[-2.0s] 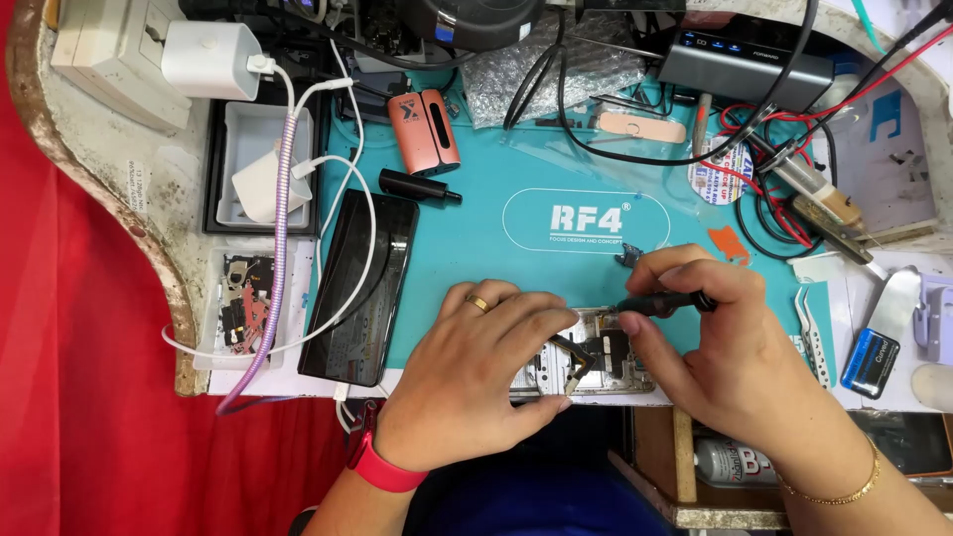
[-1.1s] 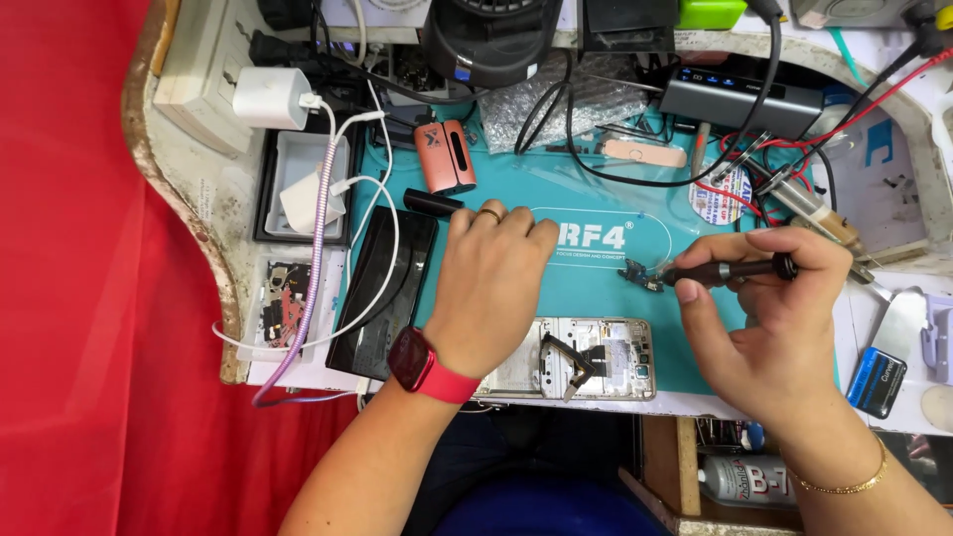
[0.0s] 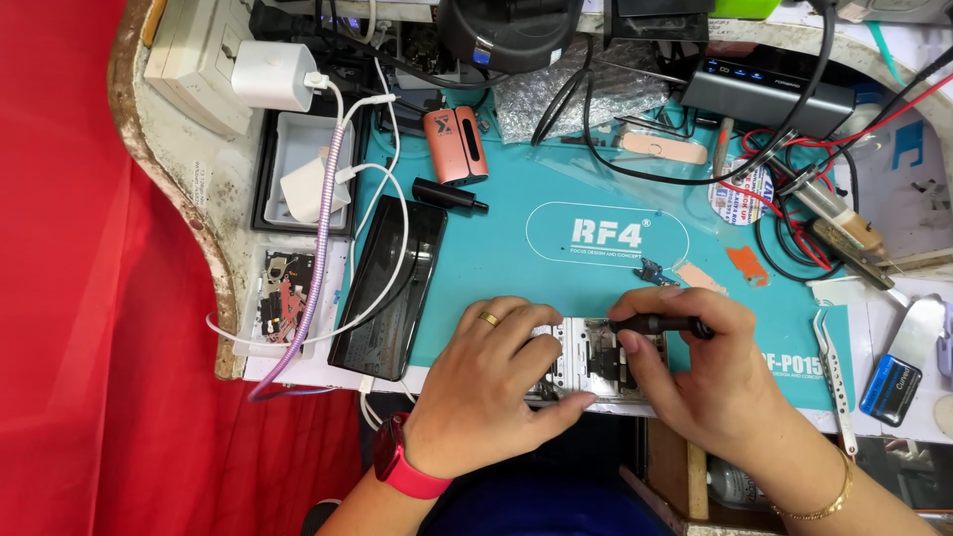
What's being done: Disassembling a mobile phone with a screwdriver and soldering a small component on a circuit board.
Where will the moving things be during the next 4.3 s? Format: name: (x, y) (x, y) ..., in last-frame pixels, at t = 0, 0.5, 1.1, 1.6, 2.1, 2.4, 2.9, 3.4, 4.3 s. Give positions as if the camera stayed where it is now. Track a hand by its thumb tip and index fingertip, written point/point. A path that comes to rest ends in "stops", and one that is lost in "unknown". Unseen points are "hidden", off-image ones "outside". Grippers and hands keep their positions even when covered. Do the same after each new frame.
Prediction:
black precision screwdriver: (655, 323) (644, 311) (642, 321) (643, 327) (645, 331) (646, 328) (629, 322) (641, 319) (688, 305)
left hand: (595, 394)/(548, 359) (589, 406)/(549, 361) (528, 433)/(483, 347) (424, 318)/(386, 258) (423, 298)/(379, 237) (412, 338)/(359, 290) (512, 397)/(516, 382) (559, 323)/(569, 289) (584, 315)/(605, 298)
right hand: (634, 339)/(670, 312) (613, 330)/(657, 288) (617, 340)/(663, 305) (619, 342)/(663, 315) (623, 345)/(664, 321) (625, 346)/(667, 321) (604, 348)/(646, 306) (619, 343)/(653, 305) (661, 327)/(723, 292)

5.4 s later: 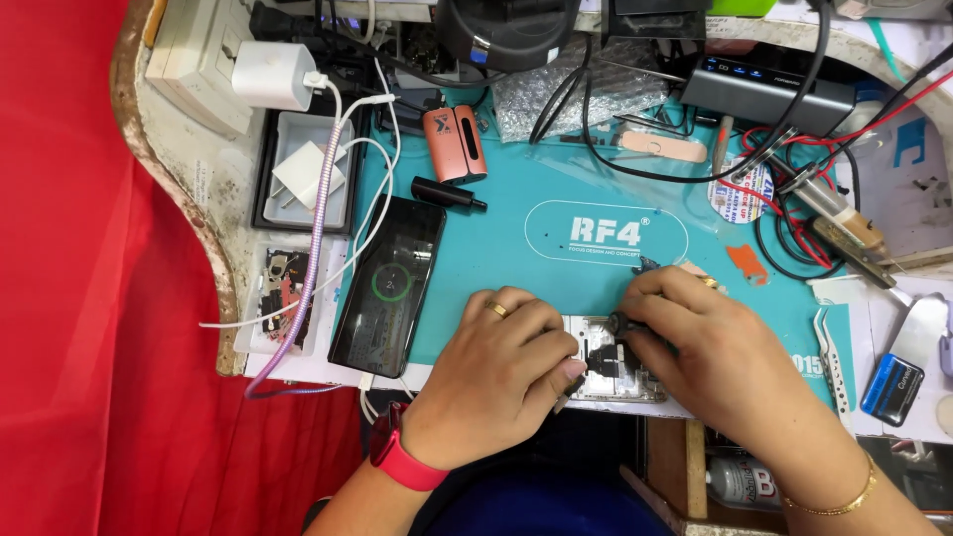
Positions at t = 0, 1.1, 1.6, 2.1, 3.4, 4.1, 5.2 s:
black precision screwdriver: (622, 322) (585, 322) (578, 325) (564, 339) (597, 311) (610, 301) (577, 210)
opened silver phone chassis: (581, 359) (567, 359) (565, 360) (562, 367) (564, 357) stops
left hand: (581, 363)/(563, 364) (557, 362)/(544, 366) (556, 362)/(543, 366) (542, 364)/(533, 374) (551, 363)/(538, 367) stops
right hand: (629, 331)/(623, 313) (604, 327)/(613, 328) (620, 334)/(618, 344) (632, 323)/(630, 352) (612, 320)/(629, 319) (623, 311)/(635, 311) (582, 225)/(593, 216)

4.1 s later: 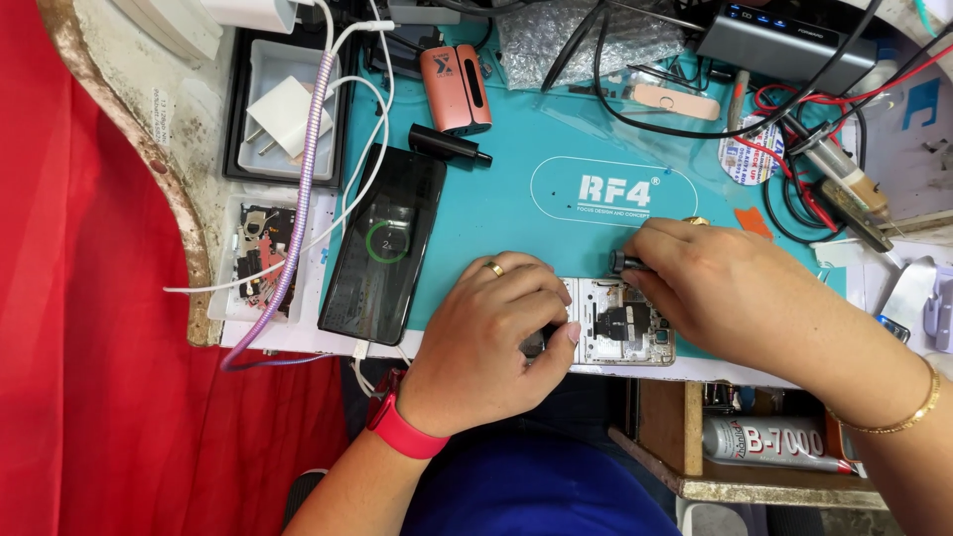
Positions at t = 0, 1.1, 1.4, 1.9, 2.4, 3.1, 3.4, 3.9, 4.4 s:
black precision screwdriver: (624, 264) (593, 166) (583, 194) outside outside (889, 306) stops
opened silver phone chassis: (578, 320) (578, 325) (576, 324) (588, 319) (600, 319) (608, 318) (599, 319) (600, 316) (601, 309)
curved silver tweezers: (836, 328) (836, 328) (836, 328) (836, 328) (845, 310) (805, 299) (675, 295) (671, 287) (667, 281)
small thin metal bracket: hidden (585, 194) (563, 185) (572, 183) stops
left hand: (568, 326)/(554, 333) (568, 327)/(555, 332) (566, 327)/(555, 332) (577, 326)/(562, 331) (588, 323)/(572, 333) (612, 343)/(615, 310) (616, 377)/(616, 312) (612, 358)/(614, 308) (613, 354)/(614, 304)
right hand: (634, 275)/(646, 274) (595, 183)/(606, 174) (603, 200)/(595, 187) outside (879, 322)/(867, 279) (791, 318)/(805, 290) (702, 305)/(671, 283) (696, 296)/(663, 279) (693, 295)/(671, 274)

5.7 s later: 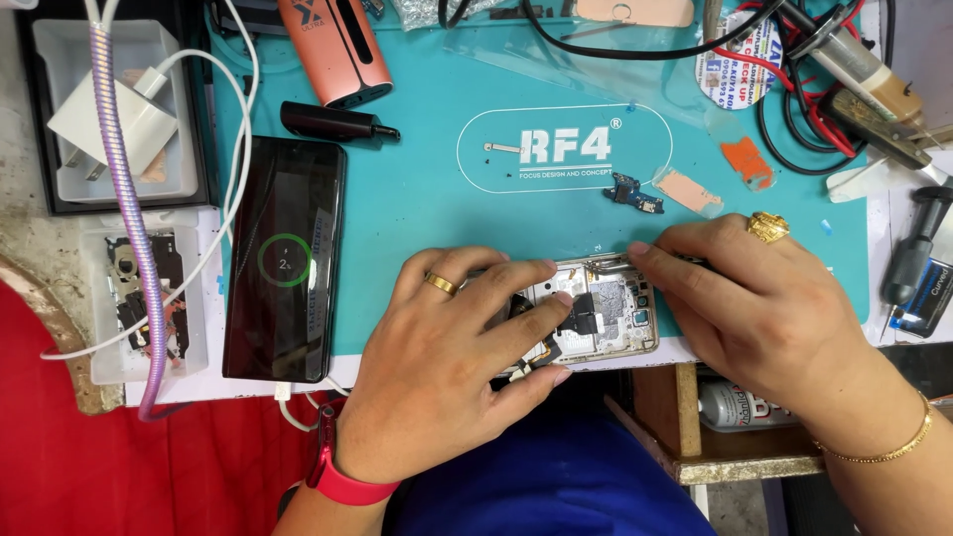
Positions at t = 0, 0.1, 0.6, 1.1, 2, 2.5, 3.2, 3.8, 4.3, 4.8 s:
curved silver tweezers: (633, 261) (632, 261) (631, 260) (618, 258) (649, 266) (657, 266) (634, 262) (636, 267) stops
left hand: (569, 364)/(562, 305) (569, 364)/(562, 305) (569, 363)/(562, 303) (570, 363)/(564, 305) (561, 344)/(547, 277) (558, 417)/(579, 404) (493, 411)/(516, 386) (485, 418)/(505, 398) (427, 465)/(399, 443) (566, 393)/(552, 325)
right hand: (666, 272)/(638, 249) (662, 271)/(635, 250) (662, 271)/(639, 250) (667, 258)/(633, 244) (711, 252)/(666, 252) (690, 268)/(670, 250) (674, 265)/(650, 254) (674, 264)/(657, 250) (684, 260)/(664, 252) (668, 266)/(665, 260)

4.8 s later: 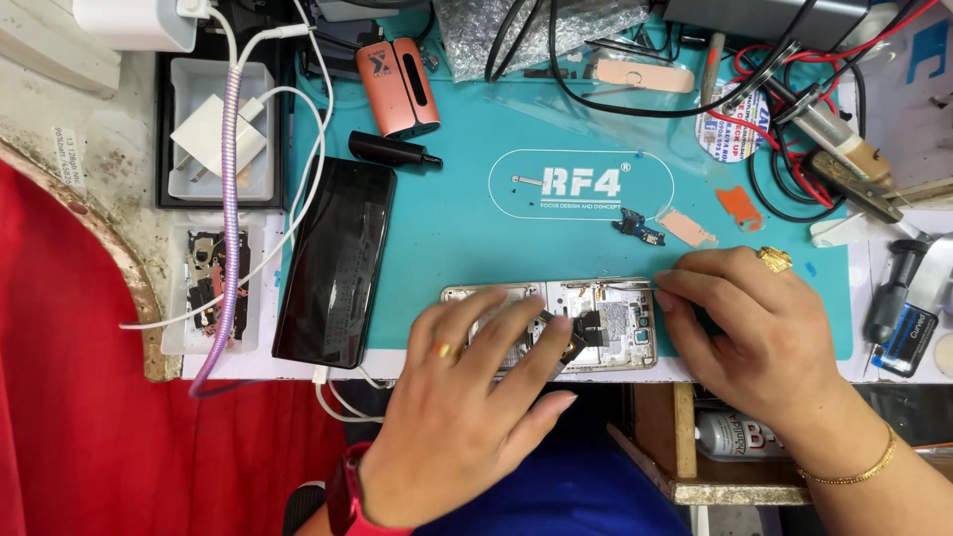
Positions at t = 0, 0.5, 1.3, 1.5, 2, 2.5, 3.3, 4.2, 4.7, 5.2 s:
opened silver phone chassis: (548, 326) (550, 326) (567, 338) (513, 315) (456, 248) (554, 216) (584, 118) (574, 116) stops
curved silver tweezers: (643, 281) (644, 298) (764, 231) (763, 233) (788, 222) (769, 223) (807, 240) (438, 407) (504, 256) outside
left hand: (572, 388)/(563, 325) (588, 372)/(578, 317) (580, 391)/(596, 294) (546, 344)/(489, 271) (494, 274)/(428, 208) (568, 278)/(597, 165) (581, 144)/(622, 115) (432, 418)/(466, 419) (521, 271)/(500, 279) outside
right hand: (667, 286)/(664, 281) (659, 300)/(661, 295) (767, 236)/(757, 212) (761, 236)/(756, 218) (792, 234)/(799, 214) (784, 235)/(775, 215) (805, 238)/(814, 224) outside outside outside

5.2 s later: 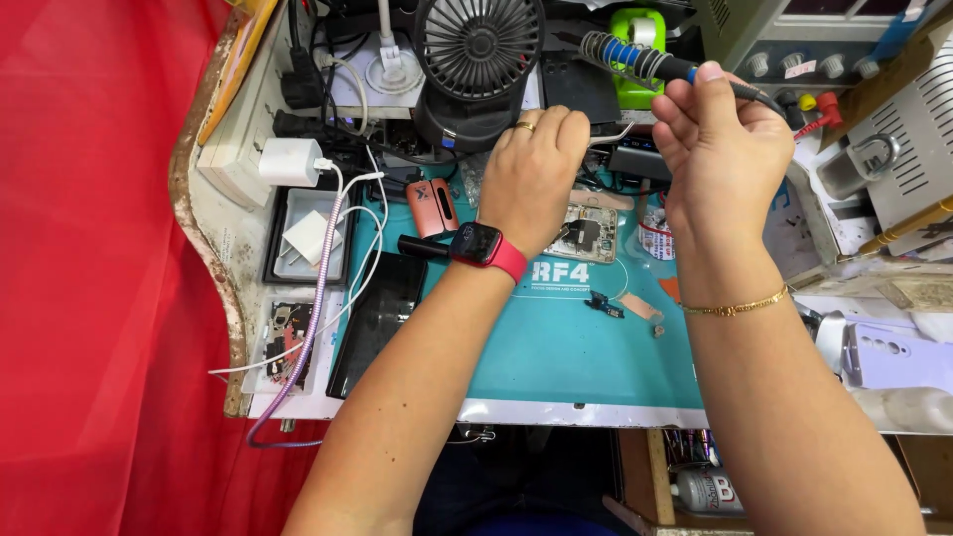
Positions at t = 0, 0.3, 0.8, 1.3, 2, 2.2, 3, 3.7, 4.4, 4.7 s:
curved silver tweezers: (600, 140) (586, 125) (522, 131) (481, 239) (608, 301) (610, 302) (514, 328) (534, 355) stops
blue and black soldering iron: (675, 69) (711, 80) (810, 174) (788, 207) (770, 257) (767, 254) (716, 331) (701, 342) (694, 348) (693, 347)
small dark blue circuit board: (605, 305) (605, 305) (605, 305) (605, 305) (605, 305) (611, 310) (567, 347) stops
left hand: (558, 144)/(572, 143) (534, 136)/(556, 140) (528, 138)/(527, 125) (513, 238)/(495, 252) (592, 312)/(586, 306) (586, 310)/(584, 310) (525, 342)/(511, 334) (514, 354)/(527, 352) stops
right hand: (709, 65)/(702, 78) (784, 82)/(765, 101) (929, 208)/(897, 218) (883, 232)/(852, 222) (847, 278)/(801, 250) (842, 272)/(797, 251) (753, 321)/(735, 321) (722, 328)/(726, 338) (715, 335)/(715, 343) (716, 335)/(714, 343)

